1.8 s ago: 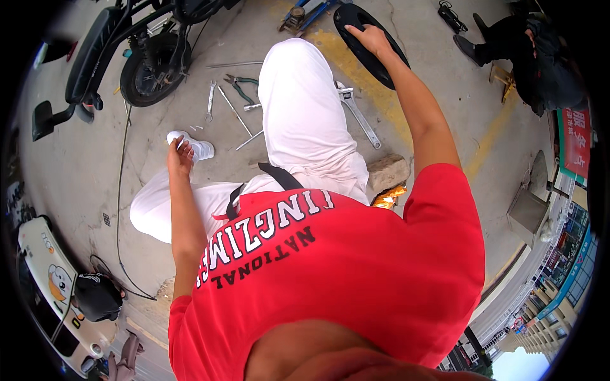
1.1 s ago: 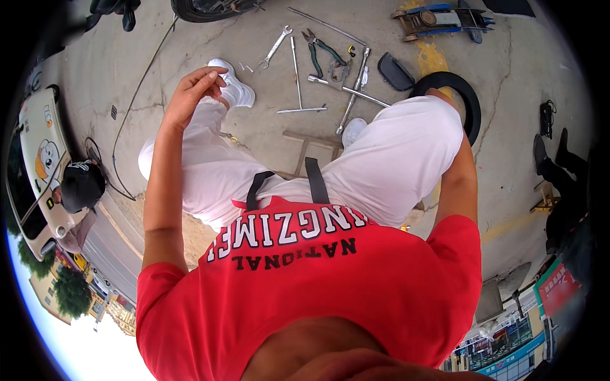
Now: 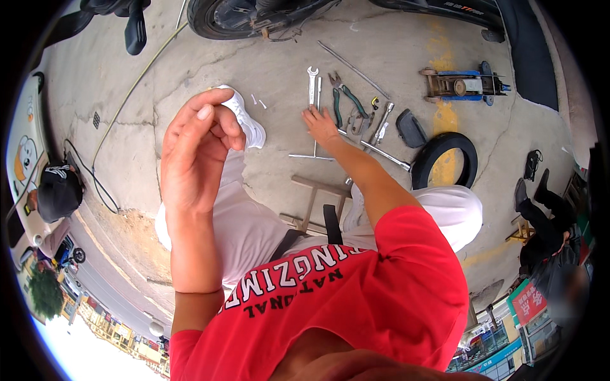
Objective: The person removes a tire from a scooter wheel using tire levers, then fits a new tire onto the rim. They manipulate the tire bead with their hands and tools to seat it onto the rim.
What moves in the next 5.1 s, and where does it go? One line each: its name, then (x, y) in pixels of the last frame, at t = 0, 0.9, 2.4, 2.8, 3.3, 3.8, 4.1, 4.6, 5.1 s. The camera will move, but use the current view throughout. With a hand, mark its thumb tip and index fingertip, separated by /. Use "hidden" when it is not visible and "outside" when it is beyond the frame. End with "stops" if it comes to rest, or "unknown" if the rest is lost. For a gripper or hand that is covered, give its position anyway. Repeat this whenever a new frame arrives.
long thin metal rod: (354, 70) (346, 91) stops
small black plastic cover: (411, 129) (411, 129) (406, 129) (393, 138) stops
blue floor jack: (463, 85) (463, 85) (463, 85) (463, 85) (401, 54) (384, 60) (369, 54) (383, 42) (371, 54)
left hand: (203, 109)/(230, 91) (233, 106)/(264, 92) (266, 98)/(292, 94) (260, 104)/(287, 99) (248, 116)/(275, 113) (254, 163)/(277, 157) (253, 165)/(275, 162) (277, 160)/(303, 159) (376, 196)/(392, 193)
right hand: (308, 129)/(304, 113) (339, 105)/(345, 96) (402, 124)/(412, 119) (413, 88)/(430, 75) (409, 73)/(407, 35) (400, 78)/(404, 41) (384, 68)/(397, 33) (380, 30)/(412, 17) (425, 113)/(442, 107)

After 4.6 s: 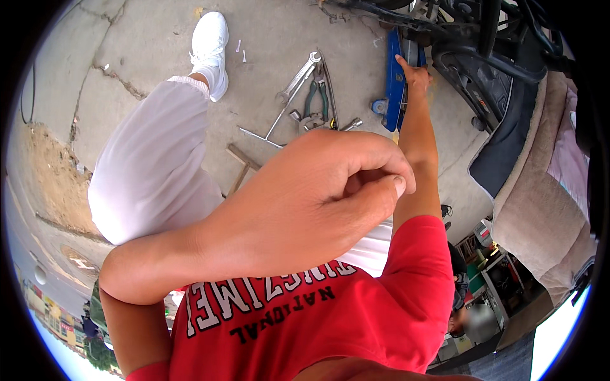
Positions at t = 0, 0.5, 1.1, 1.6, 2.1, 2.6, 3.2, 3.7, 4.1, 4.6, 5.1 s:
blue floor jack: (404, 78) (396, 84) (396, 84) (396, 84) (411, 79) (407, 86) (395, 85) (403, 95) stops
left hand: (391, 188)/(399, 193) (406, 235)/(407, 231) (446, 214)/(447, 212) (389, 235)/(387, 223) (384, 203)/(376, 196) (391, 208)/(380, 204) (388, 227)/(380, 222) (429, 182)/(421, 172) (397, 132)/(397, 128) (374, 111)/(373, 115) (369, 119)/(367, 119)
right hand: (395, 59)/(426, 68) (383, 143)/(398, 145) (287, 135)/(291, 131) (362, 118)/(367, 117) (397, 85)/(400, 93) (390, 88)/(389, 101) (390, 80)/(387, 93) (344, 94)/(348, 92) (303, 169)/(303, 156) (329, 149)/(330, 140) (287, 149)/(286, 146)

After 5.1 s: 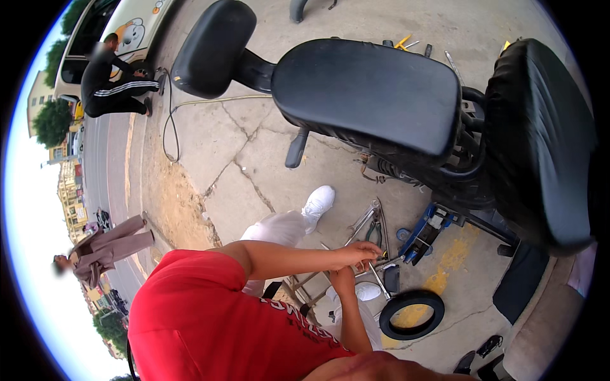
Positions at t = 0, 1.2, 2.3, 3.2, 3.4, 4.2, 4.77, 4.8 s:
black electric scooter: (467, 143) (467, 143) (467, 143) (443, 124) (449, 131) (461, 131) (458, 124) (459, 126)
right hand: (332, 265)/(334, 264) (359, 303)/(355, 302) (269, 134)/(266, 128) (273, 90)/(268, 75) (265, 94)/(266, 77) (262, 87)/(263, 72) (253, 90)/(254, 73) (250, 90)/(251, 72)

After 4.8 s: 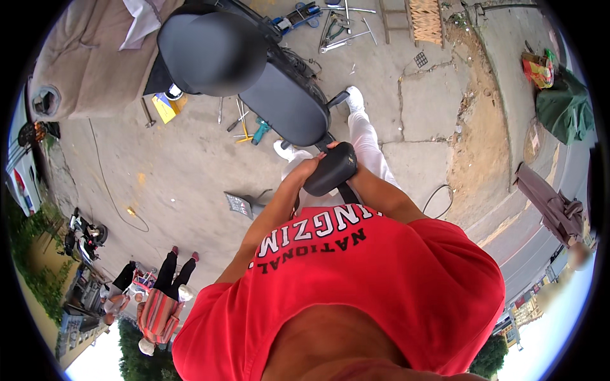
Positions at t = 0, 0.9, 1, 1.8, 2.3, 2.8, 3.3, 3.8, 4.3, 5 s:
black electric scooter: (246, 74) (243, 61) (243, 60) (250, 64) (257, 60) (254, 63) (245, 70) (240, 61) (252, 51) (293, 88)
scooter wheel with worn tire: (300, 71) (312, 71) (312, 68) (310, 56) (312, 60) (314, 63) (316, 67) (315, 69) (323, 68) (324, 72)
left hand: (323, 152)/(325, 163) (336, 145)/(337, 163) (336, 143)/(338, 161) (348, 142)/(348, 148) (351, 140)/(356, 137) (347, 143)/(347, 151) (337, 152)/(339, 164) (326, 155)/(330, 162) (294, 162)/(317, 167) (401, 162)/(398, 157)
right hand: (331, 146)/(323, 153) (342, 140)/(337, 147) (342, 138)/(338, 146) (352, 135)/(341, 140) (354, 129)/(348, 139) (349, 131)/(341, 141) (344, 135)/(337, 146) (335, 141)/(328, 151) (414, 103)/(407, 104) (433, 121)/(430, 122)

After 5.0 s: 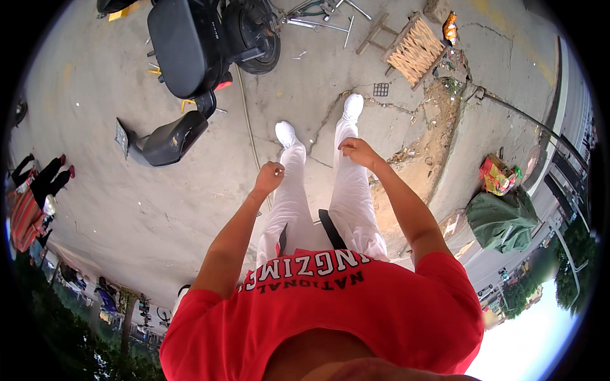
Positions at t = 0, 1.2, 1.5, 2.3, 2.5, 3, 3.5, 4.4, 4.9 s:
scooter wheel with worn tire: (252, 33) (252, 33) (255, 33) (251, 42) (251, 39) (262, 54) (293, 51) (308, 43) (308, 43)
left hand: (281, 174)/(282, 167) (319, 137)/(315, 128) (216, 68)/(218, 65) (220, 42)/(224, 42) (221, 40)/(225, 41) (239, 54)/(243, 57) (280, 65)/(285, 72) (299, 31)/(286, 14) (296, 31)/(282, 15)
right hand: (344, 150)/(340, 149) (330, 130)/(326, 129) (281, 29)/(282, 37) (272, 20)/(276, 27) (272, 19)/(276, 26) (279, 29)/(285, 36) (296, 11)/(295, 15) (312, 28)/(310, 10) (309, 25)/(309, 7)

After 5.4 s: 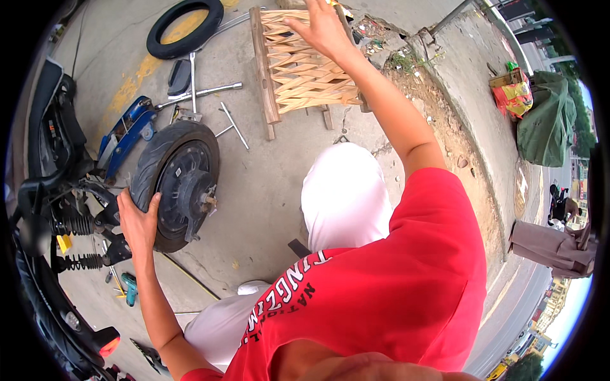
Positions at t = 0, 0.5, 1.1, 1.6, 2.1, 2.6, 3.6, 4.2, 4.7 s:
scooter wheel with worn tire: (177, 186) (179, 179) (177, 179) (177, 172) (175, 185) (181, 179) (177, 180) (174, 179) (185, 183)
wooden folding stool with woven seat: (307, 65) (306, 62) (403, 77) (448, 97) (434, 92) (434, 92) (434, 92) (434, 92) hidden
left hand: (155, 193)/(128, 186) (159, 179)/(128, 172) (151, 178)/(124, 171) (157, 169)/(128, 160) (153, 162)/(129, 168) (153, 140)/(132, 155) (150, 142)/(129, 158) (157, 179)/(131, 178) (187, 225)/(155, 210)
right hand: (286, 21)/outside (345, 76)/(331, 79) (426, 103)/(418, 99) (461, 101)/(457, 98) (368, 81)/(365, 82) (213, 169)/(214, 155) (213, 207)/(198, 203) (213, 129)/(208, 123) (245, 110)/(232, 88)

